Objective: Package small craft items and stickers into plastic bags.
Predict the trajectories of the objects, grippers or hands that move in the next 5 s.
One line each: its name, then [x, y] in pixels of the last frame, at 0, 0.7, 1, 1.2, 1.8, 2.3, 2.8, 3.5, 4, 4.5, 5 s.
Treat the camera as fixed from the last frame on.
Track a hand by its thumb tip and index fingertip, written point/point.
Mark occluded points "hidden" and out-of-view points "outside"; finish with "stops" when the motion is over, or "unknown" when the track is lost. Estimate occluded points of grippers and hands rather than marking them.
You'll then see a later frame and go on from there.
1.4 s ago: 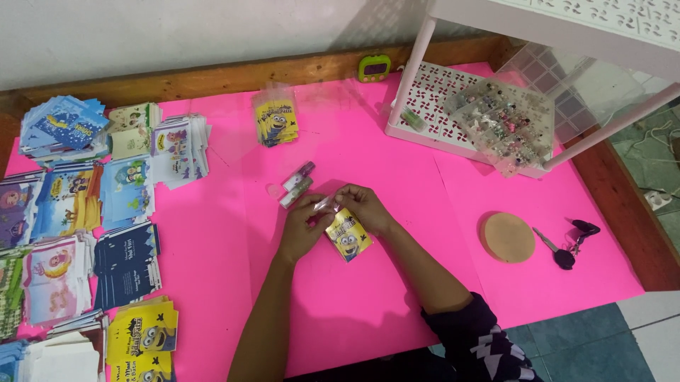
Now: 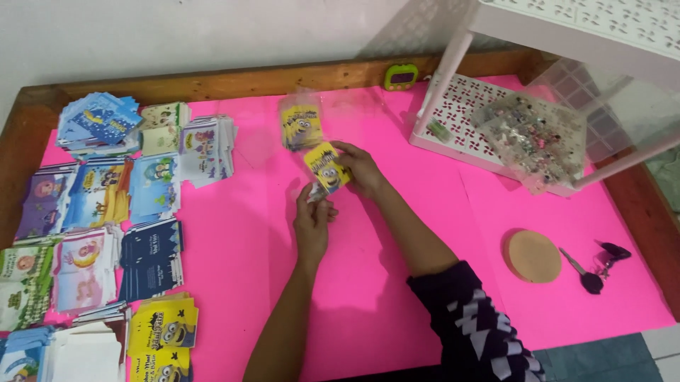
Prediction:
yellow Minion envelope in clear bag: [326, 168] [313, 140] [312, 128] [313, 125] [306, 122] [302, 118] stops
bunch of clear plastic bags: [356, 106] [356, 106] [356, 106] [356, 106] [356, 106] [356, 106] [356, 106] [360, 104] [353, 99] [358, 125] [374, 194]
left hand: [322, 203]/[309, 186] [326, 206]/[317, 189] [327, 206]/[319, 189] [328, 206]/[321, 189] [328, 205]/[322, 188] [332, 203]/[322, 184] [331, 202]/[321, 183] [329, 205]/[322, 189] [329, 204]/[321, 186] [325, 204]/[318, 187] [293, 207]/[303, 209]
right hand: [332, 160]/[330, 142] [313, 129]/[331, 113] [324, 118]/[342, 108] [325, 118]/[327, 105] [309, 125]/[318, 112] [284, 144]/[303, 110] [284, 144]/[294, 116] [334, 121]/[361, 99] [359, 111]/[362, 99] [368, 130]/[365, 120] [391, 201]/[386, 193]

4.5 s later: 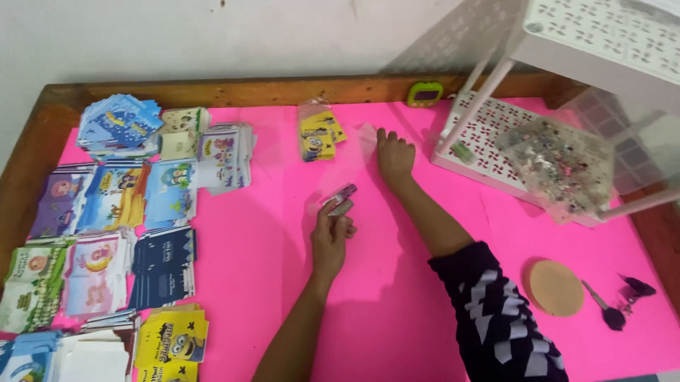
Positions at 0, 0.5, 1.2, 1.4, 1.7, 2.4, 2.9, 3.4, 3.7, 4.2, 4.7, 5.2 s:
purple glue stick: [341, 195] [341, 195] [341, 195] [341, 195] [343, 200] [346, 195] [397, 216] [395, 221] [385, 223] [405, 220] stops
greenish glue stick with white base: [341, 209] [341, 221] [369, 247] [369, 247] [369, 247] [369, 247] [369, 247] [354, 233] [347, 227] [348, 225] [342, 220] [342, 220]
bunch of clear plastic bags: [378, 140] [391, 211] [408, 225] [408, 220] [411, 222] [414, 214] [411, 221] stops
yellow Minion envelope sheet with white back: [171, 350] [171, 350] [171, 350] [171, 350] [171, 350] [171, 350] [171, 350] [171, 350] [171, 350] [174, 359] [177, 371] [342, 225]
left hand: [341, 218]/[335, 201] [309, 220]/[319, 222] [336, 219]/[319, 201] [338, 214]/[323, 199] [337, 214]/[330, 204] [342, 210]/[330, 202] [391, 224]/[384, 220] [366, 218]/[363, 217] [341, 216]/[339, 218] [334, 219]/[337, 220] [317, 216]/[316, 213] [303, 225]/[316, 216]
right hand: [387, 144]/[384, 133] [406, 217]/[401, 209] [417, 240]/[401, 207] [404, 231]/[403, 211] [402, 230]/[402, 209] [396, 230]/[399, 221] [405, 231]/[402, 229] [407, 227]/[405, 223] [390, 236]/[384, 235] [208, 352]/[190, 353] [190, 361]/[204, 363] [360, 238]/[362, 232]

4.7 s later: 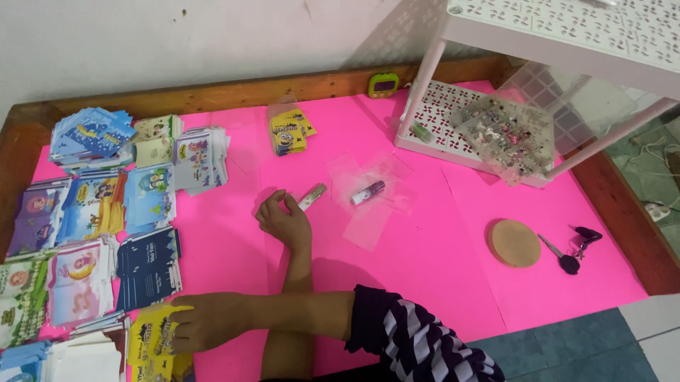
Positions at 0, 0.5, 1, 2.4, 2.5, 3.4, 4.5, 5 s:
greenish glue stick with white base: [311, 197] [311, 197] [311, 197] [290, 212] [290, 212] [302, 226] [298, 216] [294, 209]
yellow Minion envelope sheet with white back: [159, 344] [307, 198] [336, 213] [333, 229] [331, 229] [329, 222] stops
left hand: [285, 196]/[284, 193] [272, 203]/[283, 195] [304, 206]/[288, 187] [288, 203]/[291, 199] [286, 202]/[291, 200] [311, 232]/[308, 226] [306, 220]/[302, 214] [302, 212]/[298, 204]
right hand: [172, 336]/[186, 338] [327, 210]/[328, 205] [348, 228]/[350, 203] [317, 260]/[320, 229] [317, 260]/[320, 233] [319, 263]/[321, 239] stops

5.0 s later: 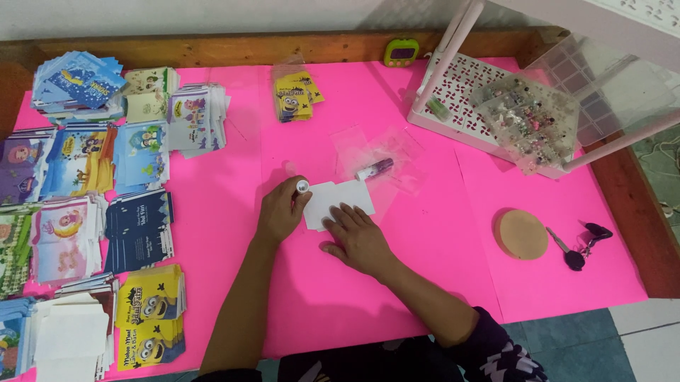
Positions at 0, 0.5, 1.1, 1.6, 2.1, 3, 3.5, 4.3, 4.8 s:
greenish glue stick with white base: [302, 188] [301, 187] [318, 206] [338, 212] [331, 214] [316, 205] [285, 192] [269, 185] [281, 177]
left hand: [310, 191]/[306, 182] [309, 189]/[303, 180] [327, 212]/[327, 205] [344, 218]/[344, 211] [337, 220]/[338, 213] [323, 215]/[324, 207] [272, 178]/[278, 166] [275, 191]/[253, 162] [280, 184]/[251, 152]
right hand: [322, 249]/[325, 221] [321, 249]/[326, 221] [366, 220]/[348, 203] [367, 219]/[351, 202] [359, 221]/[347, 206] [340, 228]/[341, 207] stops

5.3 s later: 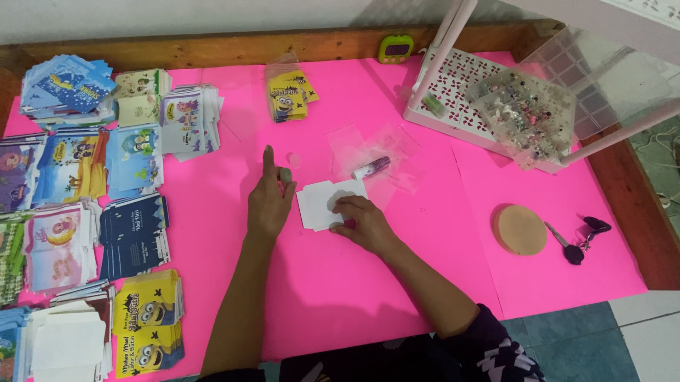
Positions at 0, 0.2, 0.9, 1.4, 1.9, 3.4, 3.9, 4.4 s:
left hand: [291, 183]/[268, 149] [290, 186]/[260, 148] [294, 212]/[293, 203] [306, 215]/[306, 202] [313, 214]/[317, 211] [328, 220]/[315, 215] [318, 220]/[314, 214] [316, 219]/[315, 211]
right hand: [333, 228]/[335, 212] [333, 228]/[334, 213] [333, 225]/[334, 212] [333, 225]/[332, 215] [332, 225]/[332, 215] [340, 217]/[333, 215] stops

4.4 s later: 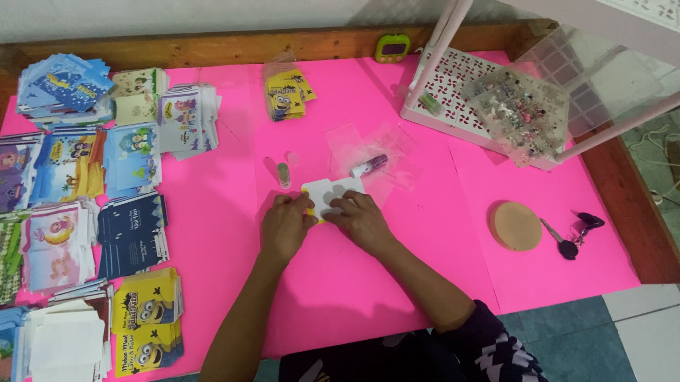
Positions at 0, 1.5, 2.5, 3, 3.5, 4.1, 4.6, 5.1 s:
single clear plastic bag: hidden hidden hidden [368, 209] [372, 203] [391, 206] [357, 222] [347, 250]
left hand: [313, 217]/[312, 209] [323, 226]/[312, 200] [323, 225]/[310, 198] [321, 226]/[310, 199] [322, 226]/[310, 199] [323, 226]/[310, 199] [337, 226]/[326, 197] [327, 230]/[328, 229]
right hand: [336, 217]/[327, 217] [338, 241]/[331, 221] [342, 242]/[330, 221] [373, 196]/[375, 182] [372, 198]/[374, 189] [398, 194]/[395, 196] [365, 202]/[366, 213] [371, 203]/[371, 203]

